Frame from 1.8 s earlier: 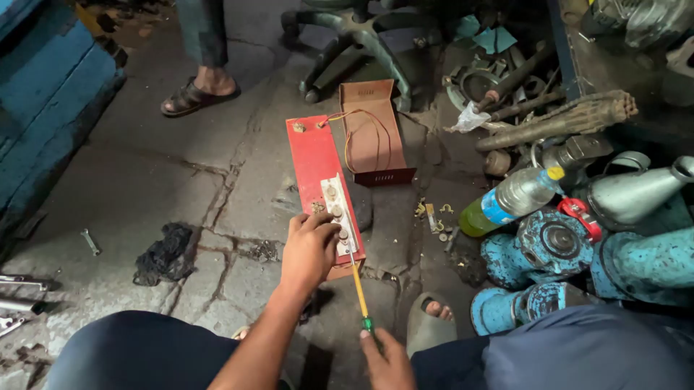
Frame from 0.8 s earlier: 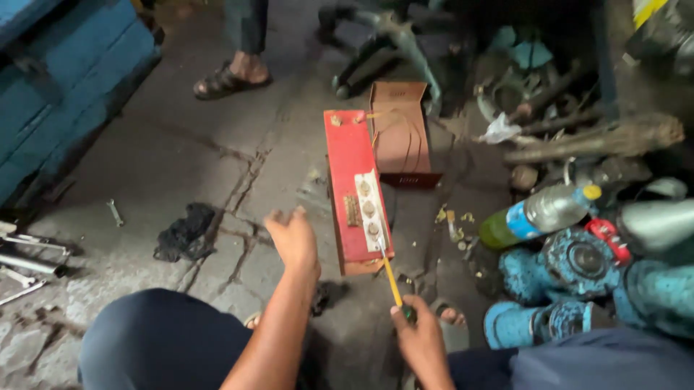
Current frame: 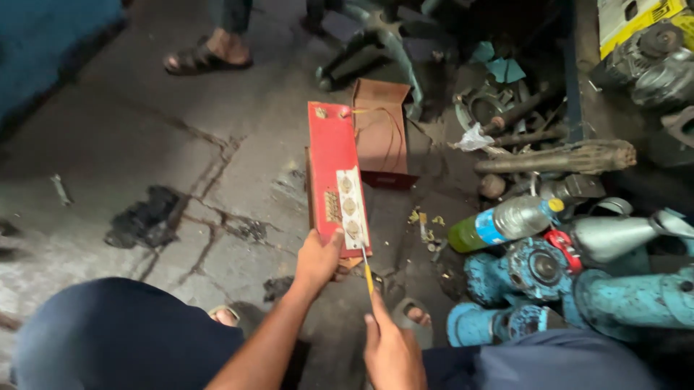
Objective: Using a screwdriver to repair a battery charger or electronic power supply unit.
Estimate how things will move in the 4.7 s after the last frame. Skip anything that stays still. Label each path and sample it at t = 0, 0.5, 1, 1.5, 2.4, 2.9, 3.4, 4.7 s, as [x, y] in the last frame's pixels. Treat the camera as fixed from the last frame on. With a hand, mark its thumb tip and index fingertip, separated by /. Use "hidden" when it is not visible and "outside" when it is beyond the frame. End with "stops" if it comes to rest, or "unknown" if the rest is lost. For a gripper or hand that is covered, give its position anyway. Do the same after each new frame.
screwdriver with yellow shaft and green handle: [376, 309] [382, 306] [381, 308] [382, 306] [394, 308] [386, 306] [383, 308] [391, 316]
left hand: [340, 232]/[332, 237] [338, 226]/[335, 242] [355, 272]/[332, 260] [364, 260]/[367, 254] [368, 266]/[370, 258] [367, 263]/[367, 256] [358, 262]/[366, 261] [360, 263]/[364, 257]
right hand: [368, 320]/[373, 286] [373, 316]/[377, 289] [373, 320]/[380, 288] [379, 328]/[381, 290] [390, 318]/[394, 283] [381, 311]/[380, 281] [376, 299]/[375, 270] [385, 311]/[380, 273]

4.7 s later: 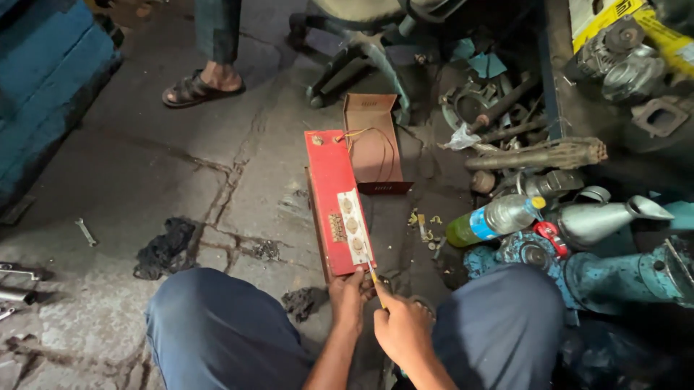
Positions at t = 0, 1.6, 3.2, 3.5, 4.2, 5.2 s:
screwdriver with yellow shaft and green handle: [388, 314] [390, 297] hidden hidden [370, 329] [387, 331]
red metal battery charger unit: [337, 202] [344, 188] hidden hidden [330, 204] [330, 204]

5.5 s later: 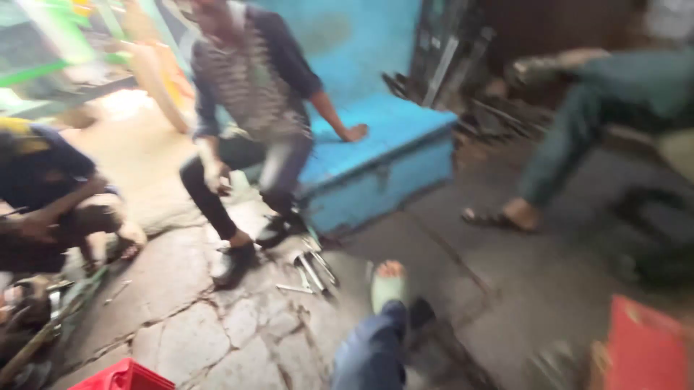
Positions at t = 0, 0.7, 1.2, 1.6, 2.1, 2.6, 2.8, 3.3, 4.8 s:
red metal battery charger unit: [648, 358] [587, 364] [585, 321] [572, 318] [568, 316] [561, 318] [561, 317] [559, 317] [552, 320]

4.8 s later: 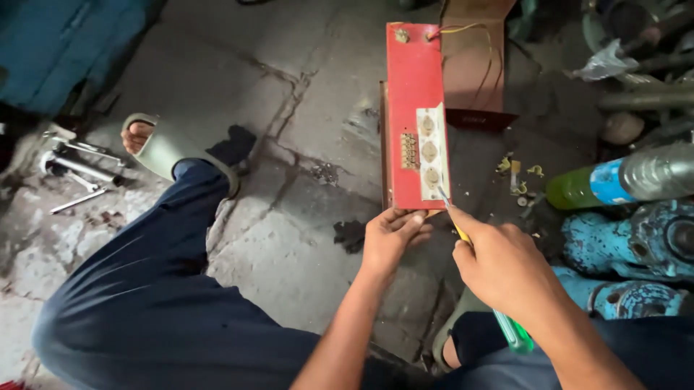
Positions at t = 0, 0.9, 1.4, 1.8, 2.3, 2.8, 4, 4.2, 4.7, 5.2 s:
screwdriver with yellow shaft and green handle: [484, 271] [547, 228] [513, 254] [495, 293] [478, 293] [474, 285] [476, 273] [479, 274] [481, 287] [486, 288]
red metal battery charger unit: [418, 117] [433, 118] [433, 118] [433, 118] [437, 110] [431, 111] [434, 115] stops
left hand: [417, 215]/[419, 207] [113, 294]/[81, 311] [270, 356]/[259, 329] [441, 227]/[433, 219] [447, 221]/[440, 209] [447, 221]/[443, 216] [443, 213]/[445, 210] stops
right hand: [454, 243]/[448, 203] [541, 197]/[540, 139] [501, 226]/[502, 181] [479, 262]/[477, 219] [461, 264]/[462, 221] [462, 254]/[461, 218] [463, 239]/[459, 215] [465, 246]/[461, 217] [465, 255]/[454, 222] [471, 257]/[464, 224]

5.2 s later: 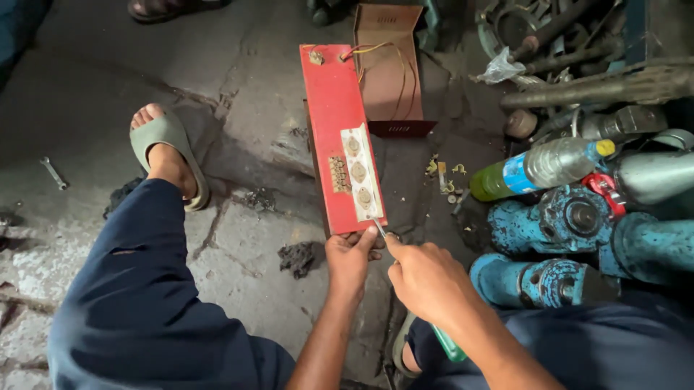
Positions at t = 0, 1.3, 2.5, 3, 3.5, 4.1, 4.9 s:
screwdriver with yellow shaft and green handle: [415, 290] [412, 280] hidden hidden hidden [423, 285] [407, 277]
red metal battery charger unit: [342, 140] [345, 141] [348, 83] [345, 92] [362, 108] [345, 137] [343, 132]
left hand: [373, 226]/[375, 224] [375, 225]/[376, 221] [378, 212]/[380, 211] [380, 222]/[373, 212] [376, 223]/[377, 220] [368, 223]/[373, 216] [369, 222]/[375, 222]

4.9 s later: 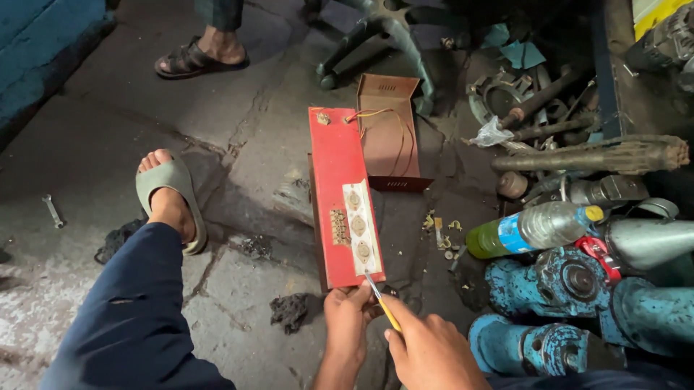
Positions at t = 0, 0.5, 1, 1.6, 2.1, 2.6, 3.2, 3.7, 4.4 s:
screwdriver with yellow shaft and green handle: [404, 344] [398, 350] [394, 352] [396, 356] [392, 358] [394, 360] [391, 356] [400, 359] [393, 350]
left hand: [366, 281]/[372, 281] [341, 280]/[359, 280] [339, 279]/[365, 275] [344, 280]/[365, 280] stops
right hand: [392, 337]/[383, 291] [382, 328]/[375, 293] [378, 326]/[374, 291] [379, 328]/[378, 291] [379, 342]/[376, 304] [382, 345]/[378, 302] [382, 345]/[378, 304] [386, 345]/[376, 300] [382, 341]/[373, 300]

